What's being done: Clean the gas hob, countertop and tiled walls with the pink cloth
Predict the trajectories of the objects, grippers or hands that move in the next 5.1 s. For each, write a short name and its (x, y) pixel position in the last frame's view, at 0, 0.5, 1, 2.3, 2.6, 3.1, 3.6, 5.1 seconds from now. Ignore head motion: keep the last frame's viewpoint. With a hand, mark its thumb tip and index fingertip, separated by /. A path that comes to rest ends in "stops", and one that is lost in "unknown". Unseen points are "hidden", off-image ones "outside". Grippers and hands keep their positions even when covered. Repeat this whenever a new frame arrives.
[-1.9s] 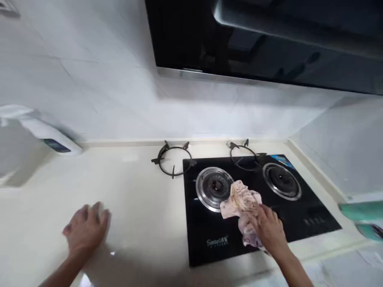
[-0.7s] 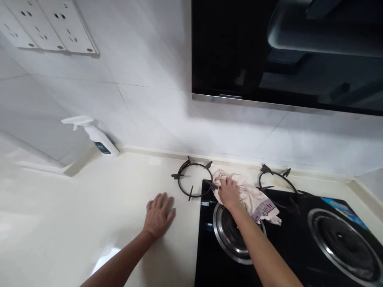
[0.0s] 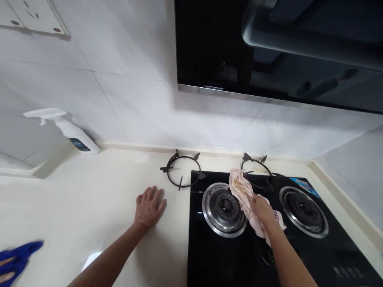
pink cloth: (250, 203) (247, 236) hidden (245, 238) (302, 213) (277, 200) (254, 220) (247, 239)
right hand: (250, 197)/(249, 199) (231, 237)/(230, 235) unknown

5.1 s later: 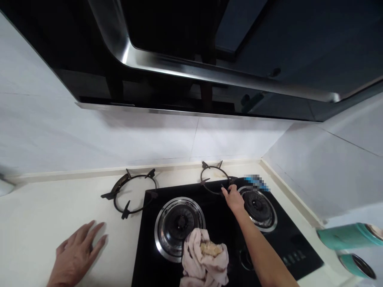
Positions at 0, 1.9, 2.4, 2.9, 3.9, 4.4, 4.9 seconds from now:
pink cloth: (204, 259) (204, 259) (204, 259) (208, 246) (216, 194) (219, 180) (215, 191)
black burner grate: (215, 179) (258, 205) stops
right hand: (223, 189)/(228, 189) (290, 226)/(283, 224) (238, 243)/(232, 231) (219, 243)/(211, 230) unknown

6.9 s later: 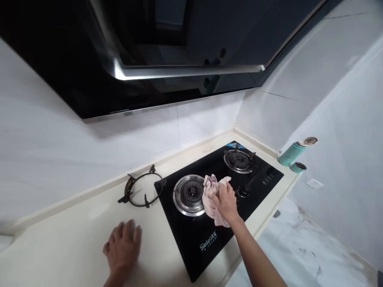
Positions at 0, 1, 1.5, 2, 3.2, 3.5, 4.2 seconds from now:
pink cloth: (214, 199) (263, 258) (240, 192) (240, 203) (192, 238) (191, 238) (224, 262)
right hand: (213, 193)/(219, 184) (265, 233)/(265, 234) (243, 193)/(240, 185) (245, 206)/(242, 203) (182, 223)/(184, 217) (183, 227)/(185, 220) (239, 270)/(226, 241)

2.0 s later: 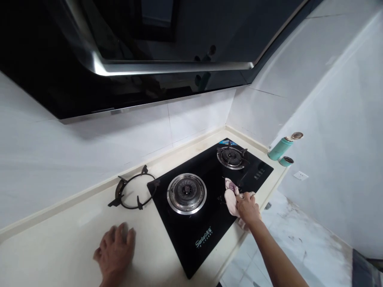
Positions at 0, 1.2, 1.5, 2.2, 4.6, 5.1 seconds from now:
pink cloth: (233, 199) (187, 238) (186, 238) (219, 258) (223, 258) (221, 275)
right hand: (238, 201)/(235, 199) (176, 224)/(179, 217) (178, 227)/(179, 220) (233, 264)/(221, 237) unknown

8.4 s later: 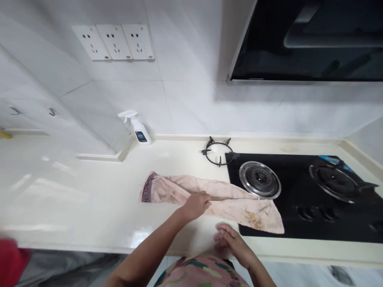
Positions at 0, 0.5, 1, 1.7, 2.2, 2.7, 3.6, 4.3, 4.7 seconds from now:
pink cloth: (212, 199) (200, 217) (203, 213) (196, 197) (183, 174) (185, 200) (185, 222) (192, 198) (192, 196)
left hand: (209, 203)/(209, 208) (244, 234)/(239, 238) (181, 170)/(179, 173) (155, 159)/(153, 163) (129, 175)/(129, 181) (150, 189)/(149, 183) (136, 239)/(144, 233) (155, 211)/(154, 206) (166, 208)/(158, 197)

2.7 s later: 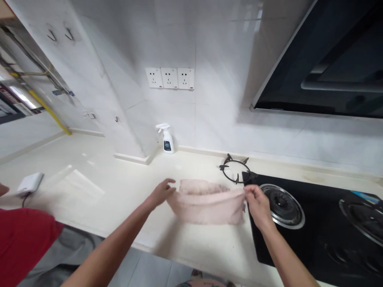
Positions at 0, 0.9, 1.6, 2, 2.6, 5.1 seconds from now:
pink cloth: (207, 203) (205, 226) (209, 209) (209, 207) (209, 205) (246, 237)
left hand: (178, 187)/(175, 184) (161, 231)/(166, 228) (174, 213)/(172, 209) (182, 213)/(176, 202) (182, 206)/(178, 210) (231, 259)/(229, 246)
right hand: (246, 190)/(245, 191) (252, 250)/(251, 255) (247, 244)/(246, 240) (234, 230)/(243, 223) (237, 220)/(240, 226) (280, 250)/(281, 255)

